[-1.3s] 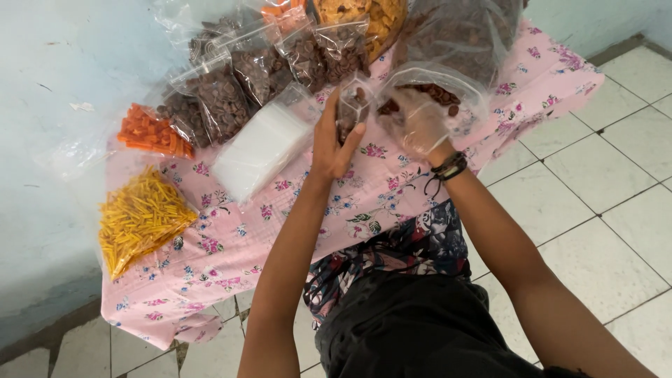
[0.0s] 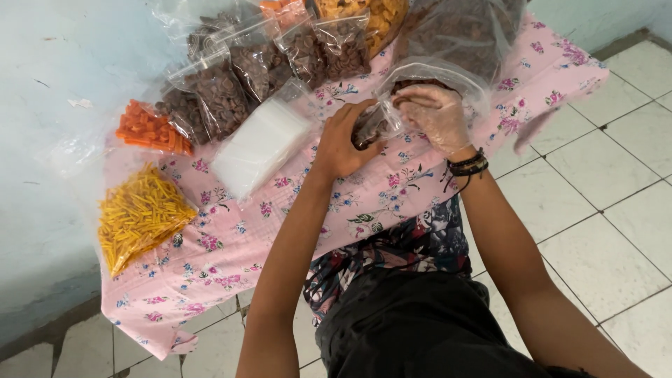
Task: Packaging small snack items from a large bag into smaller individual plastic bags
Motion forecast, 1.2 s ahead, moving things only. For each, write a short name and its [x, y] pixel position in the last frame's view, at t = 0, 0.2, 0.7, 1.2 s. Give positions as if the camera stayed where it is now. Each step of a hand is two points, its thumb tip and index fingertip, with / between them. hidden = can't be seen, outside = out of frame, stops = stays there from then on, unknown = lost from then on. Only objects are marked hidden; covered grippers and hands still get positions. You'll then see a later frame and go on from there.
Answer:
right hand: [395, 105]/[400, 88] [389, 113]/[394, 96] [397, 99]/[401, 92] [422, 116]/[418, 103]

